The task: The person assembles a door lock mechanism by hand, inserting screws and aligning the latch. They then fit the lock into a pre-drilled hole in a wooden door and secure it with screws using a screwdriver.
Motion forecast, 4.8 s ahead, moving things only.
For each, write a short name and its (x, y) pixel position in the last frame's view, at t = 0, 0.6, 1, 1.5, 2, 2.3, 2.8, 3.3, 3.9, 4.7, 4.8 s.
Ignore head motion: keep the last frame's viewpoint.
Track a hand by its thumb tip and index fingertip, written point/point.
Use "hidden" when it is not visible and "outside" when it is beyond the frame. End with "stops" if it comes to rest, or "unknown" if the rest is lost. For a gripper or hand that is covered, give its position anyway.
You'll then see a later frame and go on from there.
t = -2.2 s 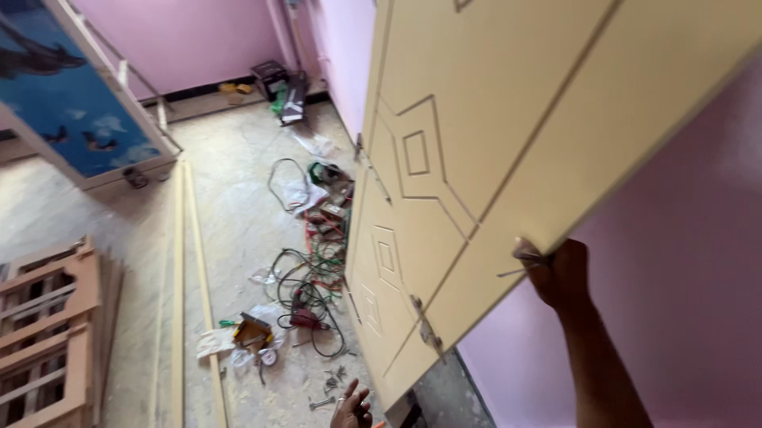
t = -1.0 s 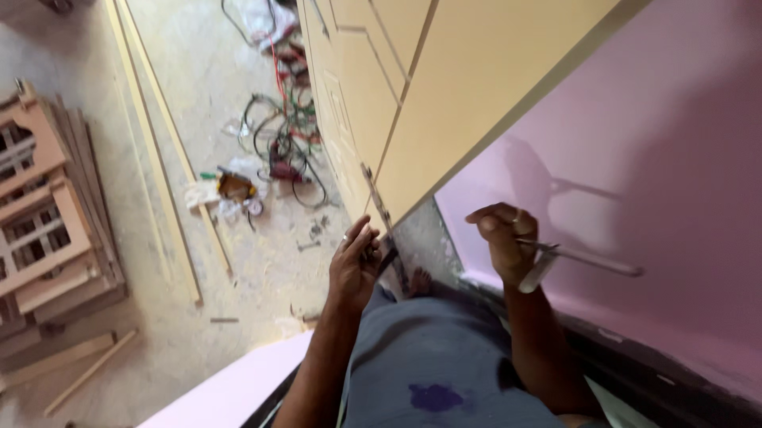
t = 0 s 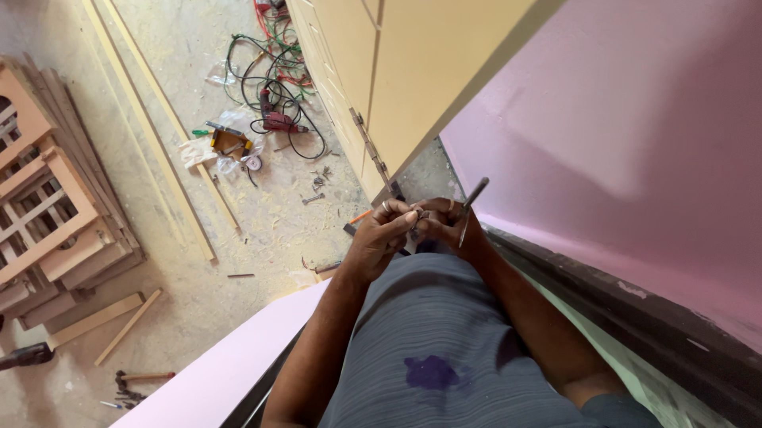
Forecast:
cream wooden door: (399, 71) (399, 71) (368, 54) (397, 63) (328, 43) stops
steel latch rod with flat hasp: (472, 202) (427, 142) (423, 131) (468, 128) (428, 134) (427, 133) (420, 134) (410, 141) (403, 142) stops
left hand: (409, 214)/(406, 214) (369, 178)/(366, 169) (377, 176)/(372, 169) (380, 178)/(377, 169) (376, 181)/(371, 172) stops
right hand: (422, 226)/(415, 210) (411, 156)/(412, 151) (411, 147)/(404, 149) (420, 145)/(407, 135) (396, 161)/(392, 151) stops

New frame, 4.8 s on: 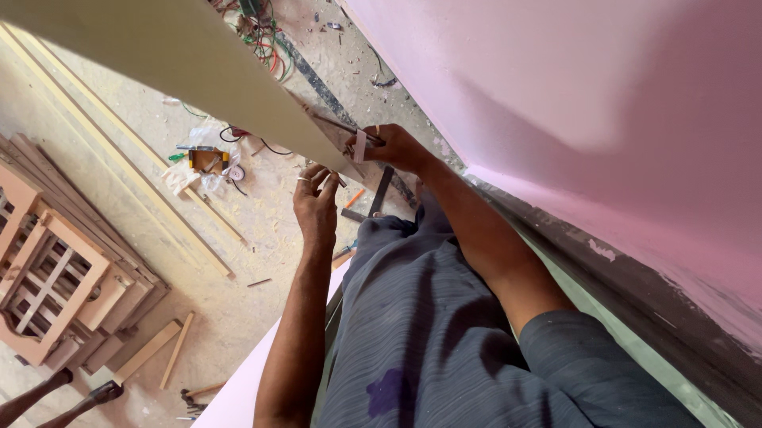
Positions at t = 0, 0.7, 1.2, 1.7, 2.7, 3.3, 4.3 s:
cream wooden door: (196, 62) (221, 68) (227, 70) (231, 66) (224, 69) (239, 71) (216, 64)
right hand: (353, 154)/(346, 143) (351, 155)/(344, 141) (348, 153)/(340, 139) (350, 153)/(342, 140) (347, 152)/(338, 142) (347, 147)/(340, 149) (344, 141)/(359, 163)

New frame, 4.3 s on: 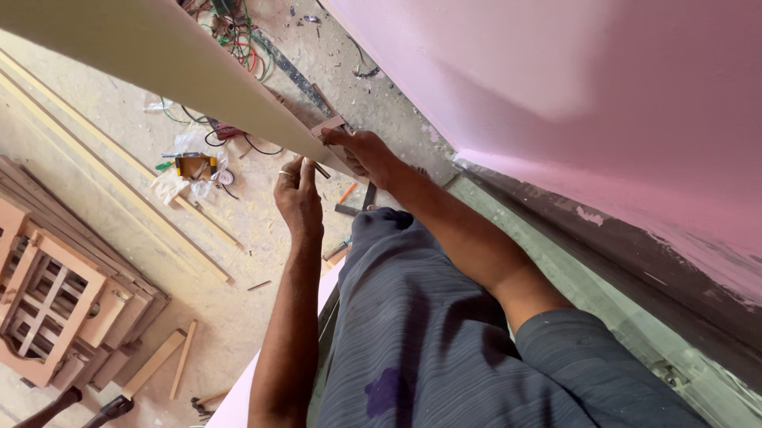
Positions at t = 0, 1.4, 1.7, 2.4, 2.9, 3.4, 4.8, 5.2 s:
cream wooden door: (179, 57) (278, 140) stops
steel latch rod with flat hasp: (329, 113) (441, 156) (447, 196) (403, 162) hidden hidden (363, 162) (363, 162)
small steel latch bracket: hidden (348, 235) (366, 250) (373, 240) (352, 197) (348, 200) (354, 118) (295, 86)
left hand: (307, 160)/(310, 157) (345, 218)/(350, 209) (360, 237)/(365, 228) (377, 234)/(377, 226) (355, 200)/(346, 192) (350, 206)/(352, 201) (282, 187)/(248, 187) (285, 124)/(245, 119)
right hand: (323, 130)/(342, 152) (434, 163)/(432, 178) (441, 200)/(441, 214) (398, 170)/(410, 185) (379, 132)/(378, 129) (382, 136)/(383, 129) (360, 120)/(352, 111) (305, 85)/(288, 73)

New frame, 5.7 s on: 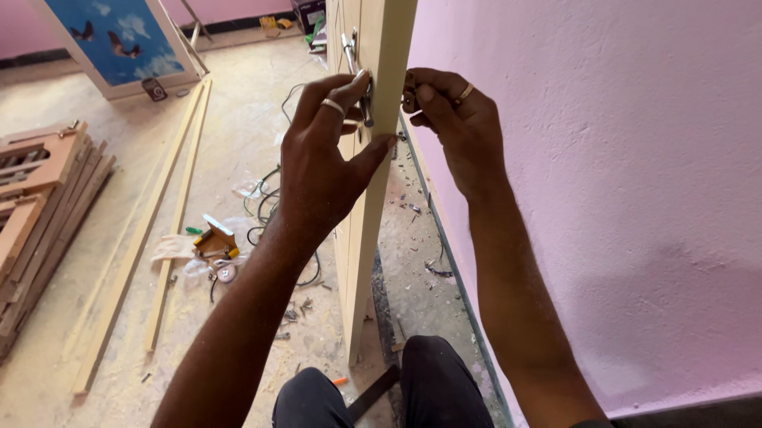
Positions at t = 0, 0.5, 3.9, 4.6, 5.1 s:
cream wooden door: (369, 155) (371, 162) hidden (347, 221) (394, 128)
small steel latch bracket: (410, 95) (411, 94) hidden hidden (442, 59)
right hand: (424, 90)/(410, 80) (429, 91)/(417, 78) (486, 357)/(494, 346) (413, 322)/(426, 303) (471, 85)/(467, 71)

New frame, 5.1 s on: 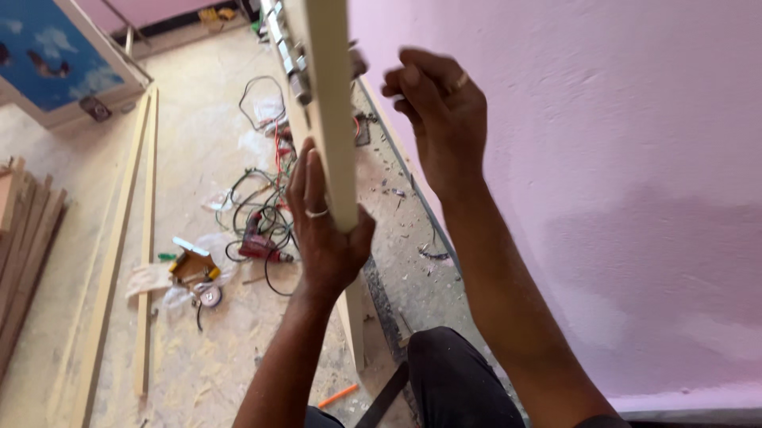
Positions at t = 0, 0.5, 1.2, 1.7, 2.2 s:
small steel latch bracket: (357, 62) (357, 62) (343, 76) (347, 78) (349, 79)
left hand: (348, 208)/(313, 154) (352, 210)/(313, 156) (350, 111)/(286, 52) stops
right hand: (408, 82)/(402, 65) (371, 55)/(357, 26) (354, 60)/(363, 45) (357, 66)/(356, 43) (346, 44)/(348, 55)

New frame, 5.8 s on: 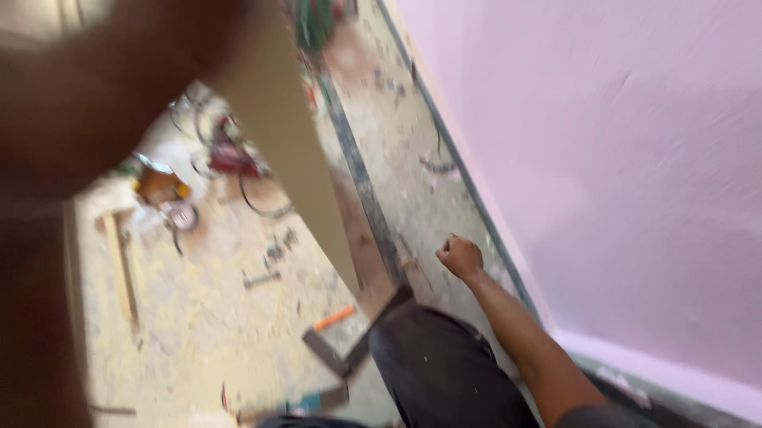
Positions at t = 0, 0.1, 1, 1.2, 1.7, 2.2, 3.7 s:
cream wooden door: (292, 155) (289, 108) outside outside outside outside outside
left hand: (266, 109)/outside (214, 16)/outside unknown
right hand: (435, 245)/(445, 242) (422, 193)/(433, 195) outside outside outside outside outside

